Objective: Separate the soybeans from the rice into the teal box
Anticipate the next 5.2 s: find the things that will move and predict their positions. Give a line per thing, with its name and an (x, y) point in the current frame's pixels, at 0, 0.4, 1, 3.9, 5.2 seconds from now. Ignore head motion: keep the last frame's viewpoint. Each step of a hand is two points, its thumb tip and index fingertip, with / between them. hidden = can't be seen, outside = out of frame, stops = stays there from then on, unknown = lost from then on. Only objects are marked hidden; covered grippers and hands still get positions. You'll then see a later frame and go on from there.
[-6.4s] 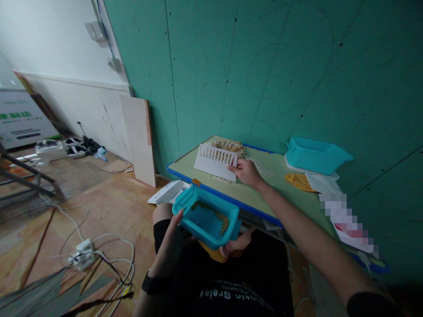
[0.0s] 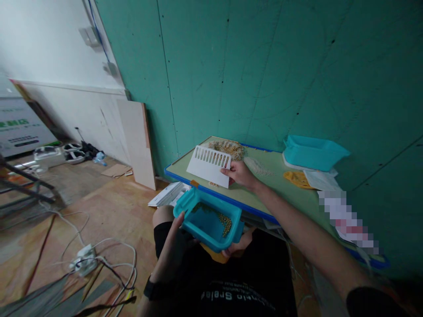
white slotted plastic scraper: (210, 166) (207, 167) (206, 168) (222, 160) (213, 168)
right hand: (215, 171)/(219, 171) (213, 172)/(218, 172) (212, 174)/(217, 174) (229, 164)/(232, 165) (220, 172)/(224, 172)

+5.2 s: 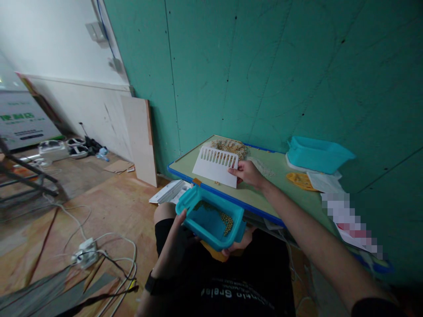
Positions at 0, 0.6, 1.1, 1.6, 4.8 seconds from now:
white slotted plastic scraper: (216, 166) (212, 171) (232, 151) (230, 157) (220, 162)
right hand: (223, 171)/(227, 171) (221, 179)/(223, 176) (237, 159)/(238, 161) (239, 162)/(239, 164) (228, 169)/(230, 169)

